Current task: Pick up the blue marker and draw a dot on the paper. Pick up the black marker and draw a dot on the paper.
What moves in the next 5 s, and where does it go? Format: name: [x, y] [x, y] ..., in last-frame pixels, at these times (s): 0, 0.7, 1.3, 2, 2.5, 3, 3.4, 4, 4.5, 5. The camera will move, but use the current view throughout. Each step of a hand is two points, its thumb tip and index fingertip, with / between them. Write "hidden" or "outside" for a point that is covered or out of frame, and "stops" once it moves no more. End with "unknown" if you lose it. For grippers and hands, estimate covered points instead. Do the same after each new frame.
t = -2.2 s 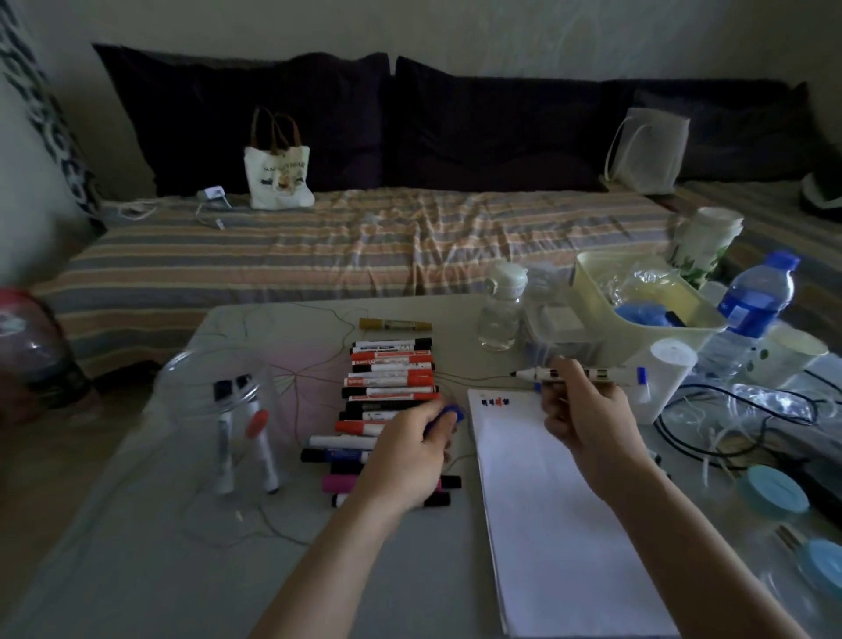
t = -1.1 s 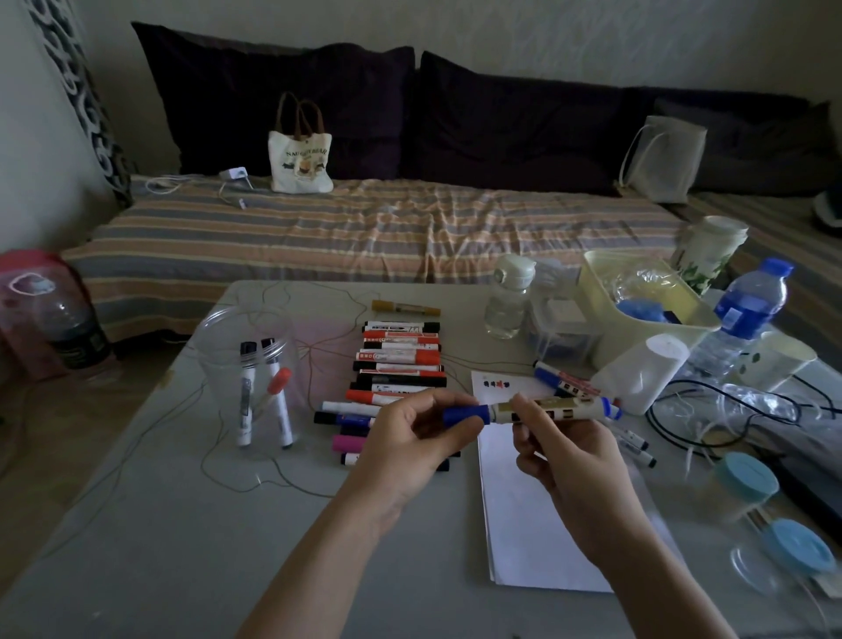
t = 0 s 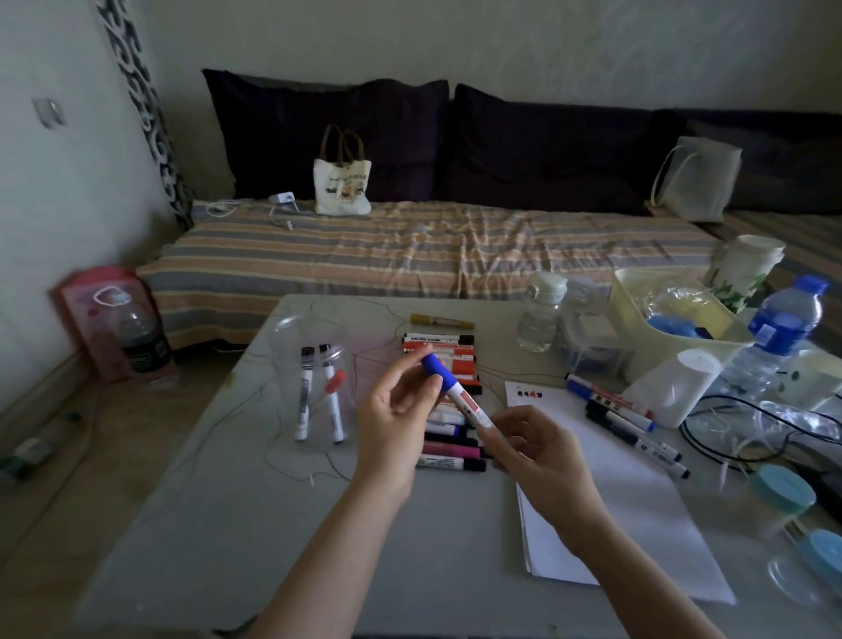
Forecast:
blue marker with white barrel: [464, 402] [295, 324] [305, 401] stops
blue marker cap: [438, 370] [270, 290] [297, 371] stops
black marker with white barrel: [445, 462] [445, 462] [429, 460] [535, 426] [547, 451] [568, 417] [582, 395] [587, 399] [606, 383] [588, 376]
short black marker cap: [475, 465] hidden hidden [486, 432] [505, 419] [424, 386] [514, 411] hidden hidden hidden
left hand: [438, 383]/[432, 350] [273, 295]/[265, 277] [403, 441]/[416, 425] [474, 411]/[483, 423] [504, 406]/[507, 402] [442, 382]/[440, 378] [525, 407]/[529, 408] [550, 450]/[542, 413] stops
right hand: [482, 432]/[486, 427] [433, 414]/[432, 416] [452, 474]/[451, 464] [503, 428]/[512, 433] [543, 444]/[531, 449] [567, 425]/[558, 426] [595, 393]/[586, 364] [555, 387]/[555, 387] [569, 374]/[568, 390] [554, 381]/[557, 404]

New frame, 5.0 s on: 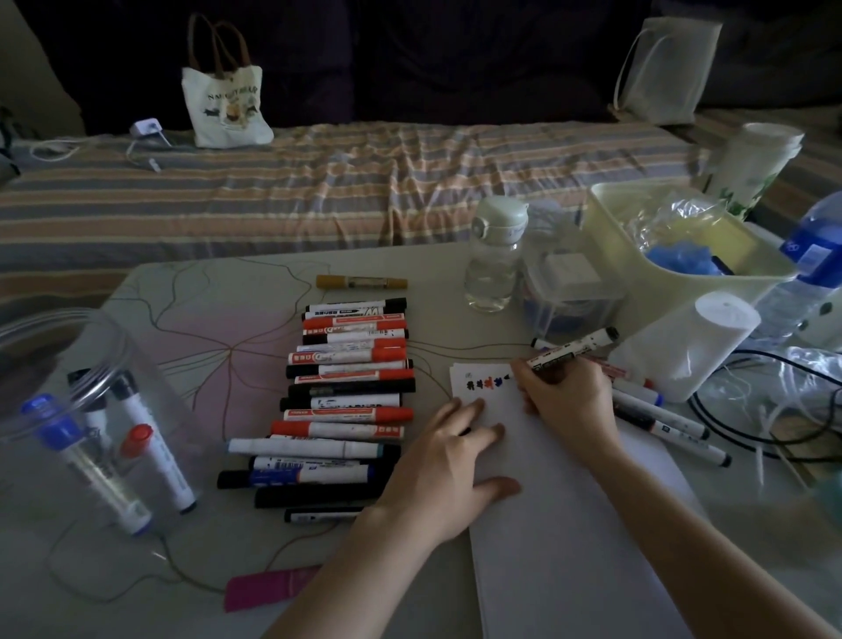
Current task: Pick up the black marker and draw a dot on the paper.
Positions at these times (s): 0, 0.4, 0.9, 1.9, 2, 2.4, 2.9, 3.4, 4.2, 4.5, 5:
black marker with white barrel: [570, 350] [564, 350] [570, 352] [570, 360] [589, 361] [609, 391] [591, 416] [604, 414] [462, 385] [267, 375] [39, 370]
short black marker cap: hidden hidden hidden [457, 430] [458, 419] [450, 410] [460, 410] [464, 408] [388, 364] [155, 322] outside
left hand: [519, 475]/[506, 410] [521, 475]/[506, 409] [522, 475]/[507, 409] [451, 428]/[462, 404] [460, 426]/[459, 409] [448, 426]/[451, 398] [448, 428]/[458, 414] [455, 428]/[460, 410] [368, 387]/[358, 358] [63, 369]/[11, 343] outside
right hand: [521, 358]/[526, 392] [518, 359]/[524, 394] [524, 360]/[528, 392] [522, 365]/[524, 360] [535, 363]/[530, 369] [561, 394]/[552, 412] [567, 420]/[543, 442] [580, 415]/[558, 428] [526, 420]/[501, 427] [241, 486]/[253, 468] [274, 493]/[251, 502]

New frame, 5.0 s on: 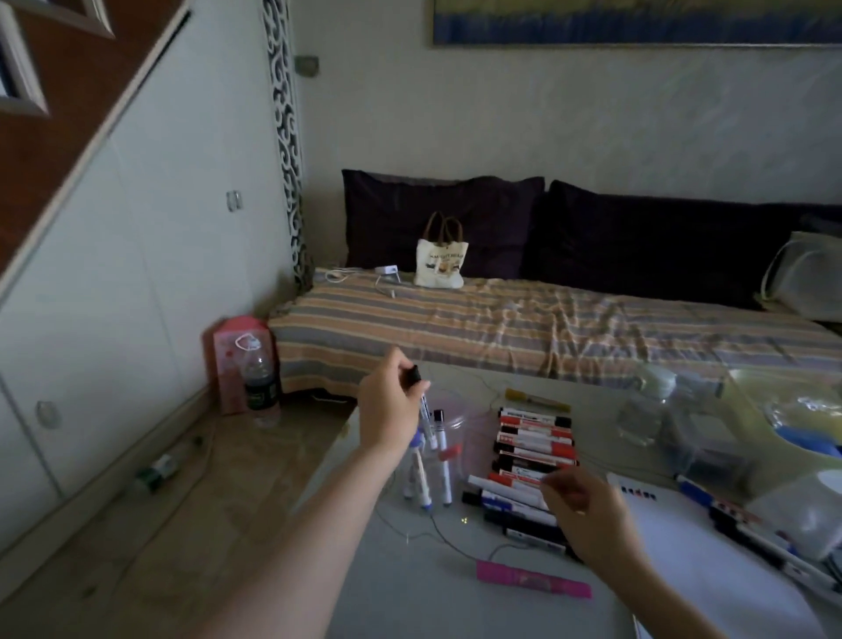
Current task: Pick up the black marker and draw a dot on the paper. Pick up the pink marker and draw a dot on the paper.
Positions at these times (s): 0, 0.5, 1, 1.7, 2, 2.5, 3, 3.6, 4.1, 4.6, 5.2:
black marker with white barrel: [422, 406] [426, 467] stops
short black marker cap: [412, 377] [414, 437] stops
pink marker: [534, 580] [528, 578] [615, 490] [758, 572] [778, 567] [837, 623] [820, 625] [814, 621] [766, 550] [782, 554] [713, 500]
pink marker cap: [495, 573] [495, 573] [594, 470] [562, 445] [646, 519] [631, 488] [628, 477] [662, 489] [693, 501] hidden hidden
white paper sheets: [710, 567] [710, 567] [710, 567] [710, 567] [710, 567] [710, 567] [722, 622] outside outside stops
left hand: [428, 380]/[414, 374] [523, 463]/[520, 463] [598, 468]/[604, 470] [556, 432]/[568, 438] [641, 493]/[640, 495] [640, 490]/[631, 485] [632, 489]/[630, 477] [652, 503]/[643, 492] [690, 525]/[690, 505] [675, 538]/[666, 519] [637, 548]/[648, 518]
right hand: [541, 489]/[540, 485] [518, 571]/[519, 546] [619, 504]/[619, 523] [749, 567]/[752, 600] [776, 588]/[745, 564] [814, 611]/[807, 599] [770, 629]/[802, 595] [776, 594]/[786, 588] [749, 556]/[743, 523] [742, 516]/[747, 514] [675, 493]/[671, 500]

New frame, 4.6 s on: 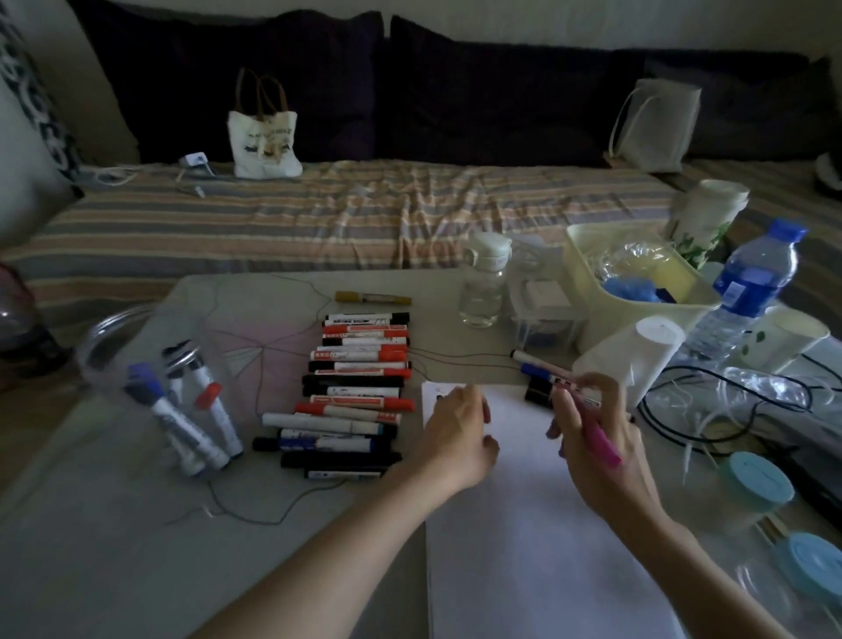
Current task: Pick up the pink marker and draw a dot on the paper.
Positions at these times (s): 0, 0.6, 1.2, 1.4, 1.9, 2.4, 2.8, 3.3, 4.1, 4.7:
pink marker: [592, 430] [537, 376] [523, 372] [522, 374] [524, 375] [524, 376] [544, 364] [562, 434] [516, 441] [485, 428]
pink marker cap: hidden hidden hidden hidden hidden hidden [441, 399] [439, 427] [441, 431] [424, 408]
left hand: [496, 430]/[488, 410] [464, 445]/[476, 410] [474, 460]/[492, 439] [474, 454]/[492, 437] [478, 447]/[496, 427] [446, 442]/[493, 415] [454, 407]/[458, 394] [433, 419]/[425, 414] [451, 420]/[438, 415] [429, 405]/[418, 389]
right hand: [558, 394]/[565, 387] [504, 375]/[500, 384] [491, 378]/[496, 390] [491, 379]/[495, 390] [493, 381]/[499, 391] [493, 381]/[495, 388] [506, 359]/[506, 366] [534, 409]/[524, 432] [493, 419]/[492, 440] [527, 408]/[503, 417]

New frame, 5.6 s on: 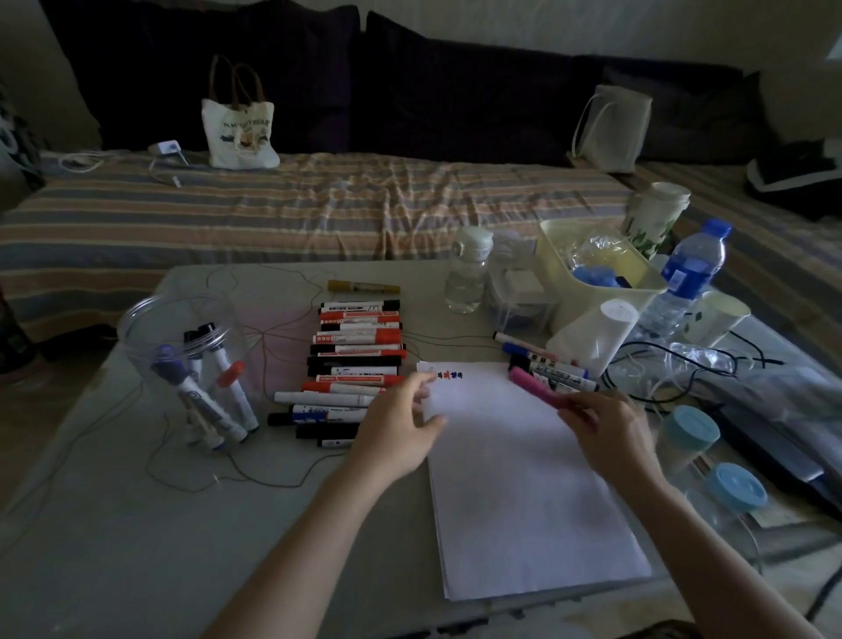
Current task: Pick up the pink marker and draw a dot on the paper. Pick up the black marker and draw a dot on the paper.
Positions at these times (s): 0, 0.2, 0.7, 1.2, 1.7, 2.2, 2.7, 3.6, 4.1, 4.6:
pink marker: [550, 394] [564, 404] [482, 387] [476, 399] [525, 398] [560, 401] [573, 404] stops
pink marker cap: [522, 378] [534, 390] [446, 378] [438, 395] [491, 387] [529, 390] [540, 389] stops
slim black marker: [342, 443] [342, 443] [342, 443] [342, 443] [342, 443] [342, 443] [370, 445] [479, 382] [554, 359] [506, 358]
slim black marker cap: [411, 440] [411, 440] [411, 440] [411, 440] [411, 440] [411, 440] [418, 424] [430, 395] [467, 425] [473, 419]
left hand: [448, 413]/[442, 370] [399, 424]/[402, 394] [431, 379]/[426, 371] [428, 392]/[429, 381] [474, 397]/[465, 367] [368, 447]/[378, 409] [351, 432]/[360, 419] [426, 388]/[428, 411] [468, 410]/[465, 407] [454, 419]/[470, 388]
right hand: [561, 415]/[563, 397] [574, 415]/[576, 400] [500, 402]/[498, 381] [491, 412]/[486, 390] [534, 413]/[531, 390] [523, 395]/[521, 370] [366, 456]/[363, 430] [444, 375]/[440, 397] [525, 345]/[519, 350] [477, 356]/[475, 363]

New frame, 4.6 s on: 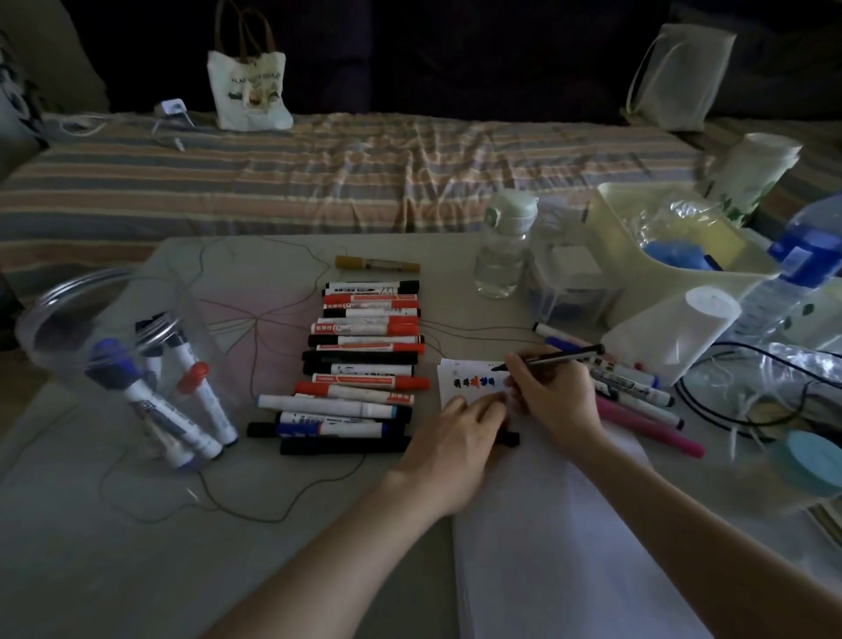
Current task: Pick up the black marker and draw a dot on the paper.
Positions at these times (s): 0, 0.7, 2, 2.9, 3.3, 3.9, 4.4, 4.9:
slim black marker: [550, 358] [550, 354] [558, 358] [723, 586] hidden hidden hidden hidden
slim black marker cap: [507, 439] [506, 438] [505, 437] [444, 426] [469, 438] [455, 424] [230, 358] outside
left hand: [481, 437]/[504, 398] [501, 436]/[499, 394] [507, 434]/[507, 403] [460, 424]/[460, 409] [491, 437]/[496, 418] [481, 430]/[485, 405] [259, 352]/[227, 339] [21, 271]/outside
right hand: [513, 356]/[510, 365] [514, 364]/[517, 376] [518, 364]/[523, 376] [541, 403]/[520, 416] [522, 412]/[507, 425] [530, 386]/[521, 406] [352, 450]/[356, 442] [322, 422]/[316, 432]

